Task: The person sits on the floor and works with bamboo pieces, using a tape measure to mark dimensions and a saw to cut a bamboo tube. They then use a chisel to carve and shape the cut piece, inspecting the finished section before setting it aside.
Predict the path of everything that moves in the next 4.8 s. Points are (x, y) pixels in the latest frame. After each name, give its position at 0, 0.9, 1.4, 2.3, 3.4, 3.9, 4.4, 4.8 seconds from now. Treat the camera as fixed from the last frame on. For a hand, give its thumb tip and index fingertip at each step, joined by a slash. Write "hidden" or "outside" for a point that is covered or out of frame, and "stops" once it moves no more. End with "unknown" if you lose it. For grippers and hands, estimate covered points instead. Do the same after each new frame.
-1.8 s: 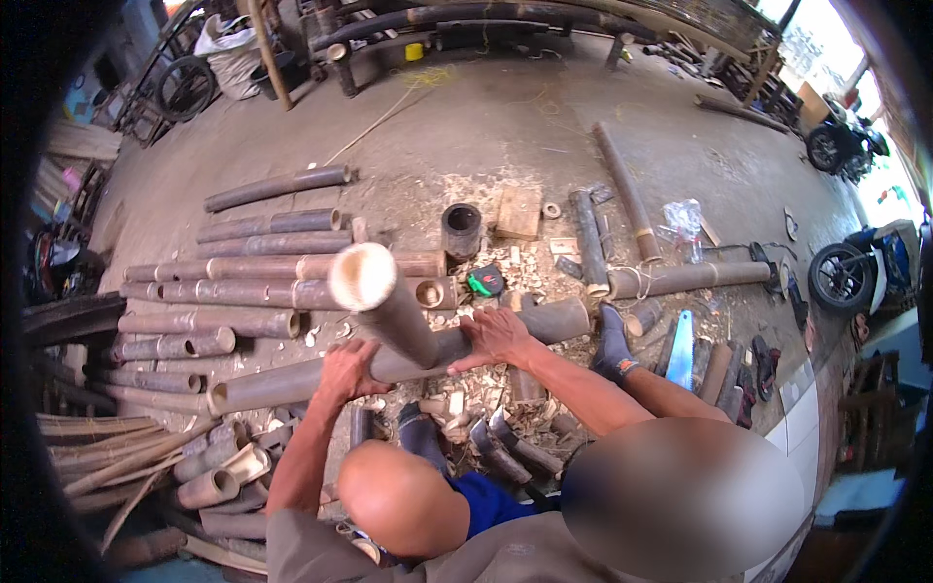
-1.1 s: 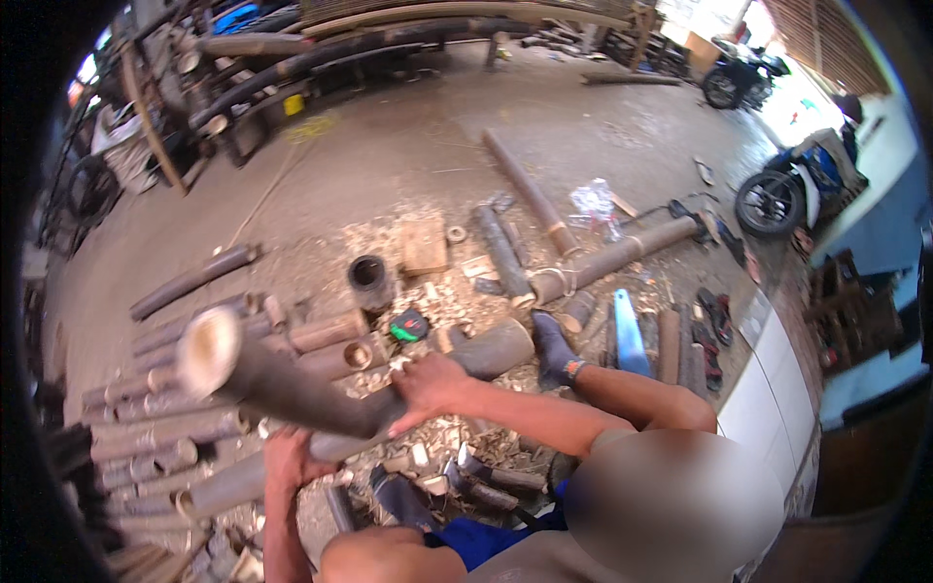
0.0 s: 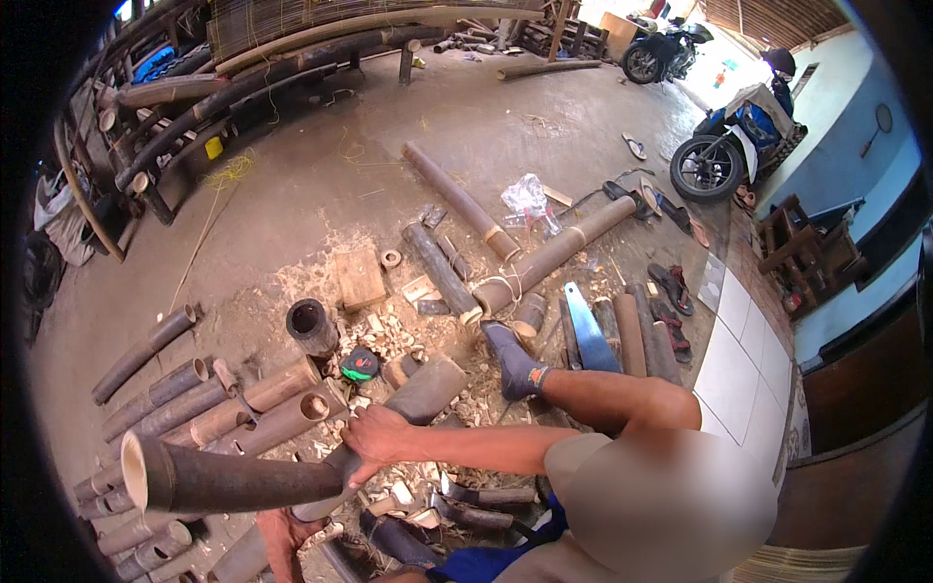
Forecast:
long bamboo tube with a round hole: (344, 466) (366, 456) (390, 412) (382, 446) (384, 434) stops
medium plain bamboo tube: (233, 481) (297, 413) (399, 291) (437, 448) (405, 457) (419, 437) (403, 448) (419, 459)
left hand: (332, 522)/(303, 488) (352, 494)/(328, 457) (399, 428)/(373, 397) (402, 463)/(378, 428) outside/(248, 457) (417, 473)/(346, 371) (450, 472)/(364, 367) (443, 476)/(364, 402)
right hand: (362, 489)/(365, 439) (395, 452)/(400, 399) (439, 347)/(448, 343) (477, 427)/(413, 375) (352, 450)/(346, 378) (402, 458)/(377, 364) (403, 479)/(372, 386) (432, 512)/(359, 440)

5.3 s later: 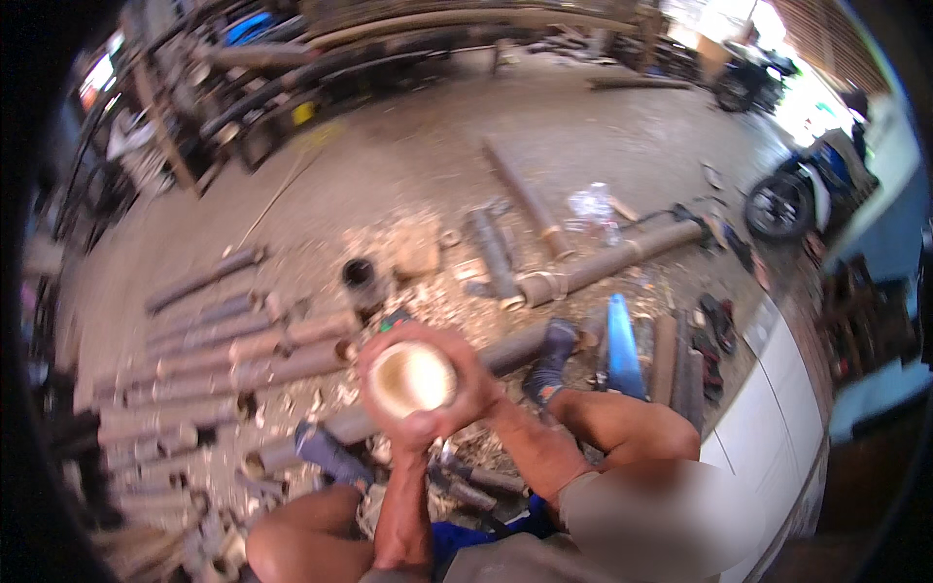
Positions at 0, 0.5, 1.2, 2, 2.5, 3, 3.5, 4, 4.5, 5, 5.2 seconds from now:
medium plain bamboo tube: (418, 382) (412, 377) (386, 393) (582, 411) (435, 326) (457, 287) (446, 290) stops
curved carving knife with pale wooden handle: (488, 477) (488, 477) (488, 477) (488, 477) (488, 477) (488, 477) (479, 468) (476, 404) (425, 325) (390, 347) (378, 357)
left hand: (449, 392)/(386, 343) (398, 386)/(365, 341) (424, 394)/(357, 315) (644, 400)/(584, 255) (385, 286)/(361, 275) (429, 417)/(411, 380) (432, 413)/(415, 376) (437, 396)/(414, 371) (423, 321)/(447, 355) (376, 349)/(417, 366) (365, 374)/(397, 364)
right hand: (420, 425)/(387, 355) (395, 405)/(380, 351) (365, 403)/(359, 361) (612, 392)/(642, 277) (450, 403)/(460, 389) (477, 315)/(490, 311) (500, 486)/(507, 464) (486, 406)/(494, 385) (419, 302)/(422, 310) (369, 331)/(381, 335) (353, 354)/(368, 351)

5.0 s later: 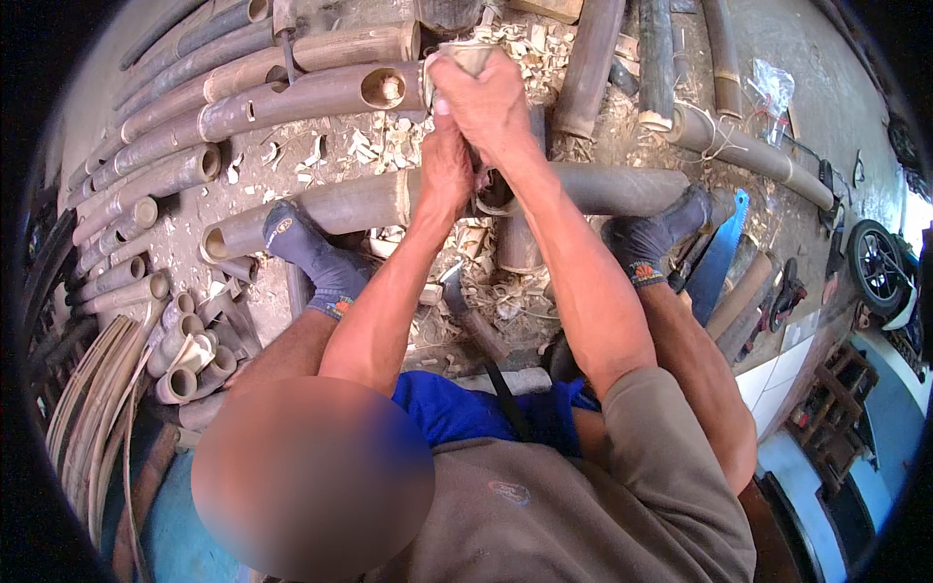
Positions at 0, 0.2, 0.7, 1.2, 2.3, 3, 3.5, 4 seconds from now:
curved carving knife with pale wooden handle: (469, 117) (437, 126) (436, 149) (568, 156) (415, 200) (577, 176) (482, 133) (481, 134)
left hand: (433, 101)/(488, 141) (399, 137)/(456, 126) (445, 160)/(461, 159) (586, 128)/(555, 189) (394, 202)/(423, 179) (593, 151)/(563, 197) (473, 106)/(478, 149) (458, 143)/(499, 157)
right hand: (431, 68)/(449, 77) (389, 102)/(416, 99) (390, 145)/(398, 137) (592, 87)/(584, 94) (349, 195)/(363, 179) (622, 130)/(607, 136) (446, 62)/(445, 61) (413, 110)/(431, 117)

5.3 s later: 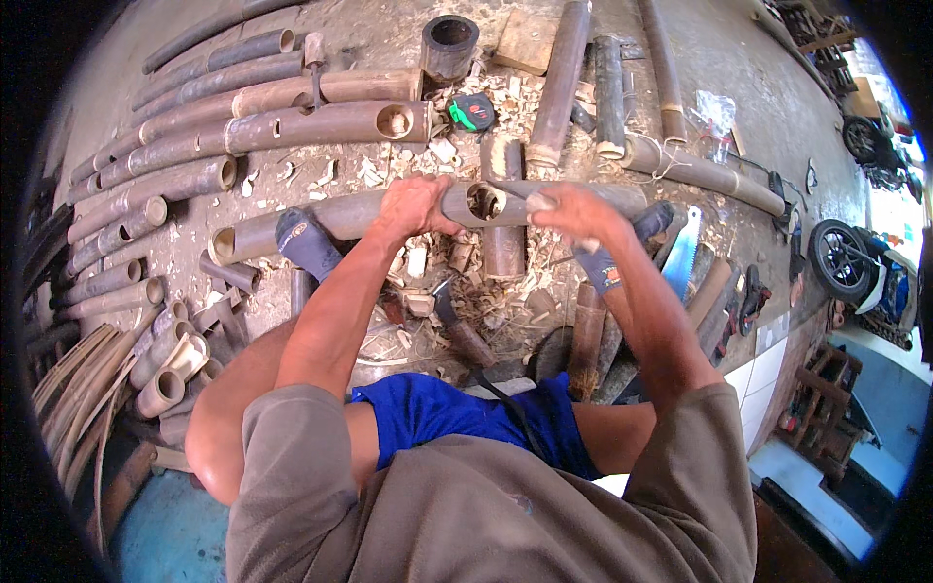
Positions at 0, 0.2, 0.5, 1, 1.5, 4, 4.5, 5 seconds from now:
curved carving knife with pale wooden handle: (534, 198) (523, 215) (525, 252) (504, 252) (510, 249) (475, 263) (451, 250) (527, 308)
right hand: (532, 222)/(538, 212) (516, 236)/(528, 217) (514, 268)/(524, 252) (534, 277)/(507, 238) (540, 267)/(513, 237) (467, 232)/(473, 248) (443, 234)/(454, 240) (505, 294)/(512, 294)

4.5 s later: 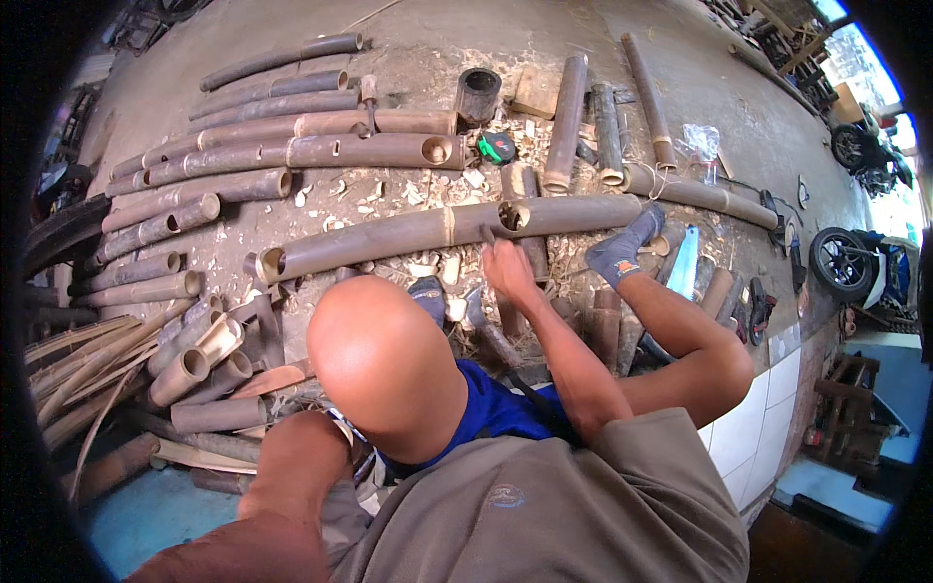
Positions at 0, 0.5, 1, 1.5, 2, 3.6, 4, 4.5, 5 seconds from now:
long bamboo tube with a round hole: (464, 224) (464, 224) (464, 224) (464, 224) (464, 224) (498, 219) (485, 210) (479, 213) (494, 197)
medium plain bamboo tube: (566, 122) (566, 122) (566, 122) (566, 122) (566, 122) (591, 112) (622, 105) (605, 117) (605, 117)
curved carving knife with pale wooden handle: (497, 251) (558, 316) (584, 326) stops
curved carving knife with dark wooden handle: (490, 332) (490, 332) (495, 332) (594, 328) (717, 290) (653, 292) stops
green and black tape measure: (496, 147) (496, 147) (496, 147) (496, 147) (496, 147) (496, 147) (496, 147) (508, 139) (527, 204)
right hand: (488, 245)/(496, 254) (537, 308)/(543, 311) (505, 328)/(519, 309) (577, 336)/(590, 312) (716, 286)/(710, 295) (553, 160)/(593, 139) (633, 156)/(657, 137) (492, 154)/(502, 129) (536, 205)/(534, 189)

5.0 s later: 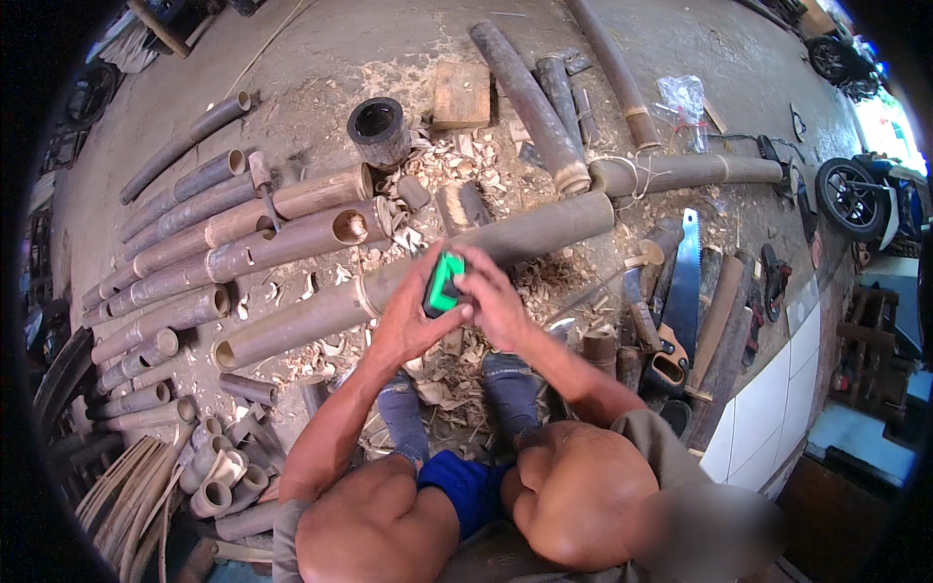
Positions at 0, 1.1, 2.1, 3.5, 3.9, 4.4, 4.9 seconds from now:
long bamboo tube with a round hole: (415, 280) (415, 280) (415, 280) (415, 280) (406, 278) (422, 269) (452, 257)
green and black tape measure: (446, 283) (434, 279) (436, 291) (451, 348) stops
short notched dark bamboo piece: (472, 233) (472, 233) (472, 233) (472, 233) (472, 255) (465, 257) (479, 258)
left hand: (470, 317)/(437, 242) (452, 307)/(446, 265) (456, 315)/(449, 269) (476, 307)/(451, 263) (473, 262)/(436, 237) (473, 259)/(433, 240) (511, 250)/(470, 230)
right hand: (459, 277)/(454, 248) (605, 216)/(601, 220) (525, 288)/(535, 257) (522, 296)/(538, 267) (481, 331)/(507, 285) (473, 327)/(503, 282) (555, 233)/(536, 237)

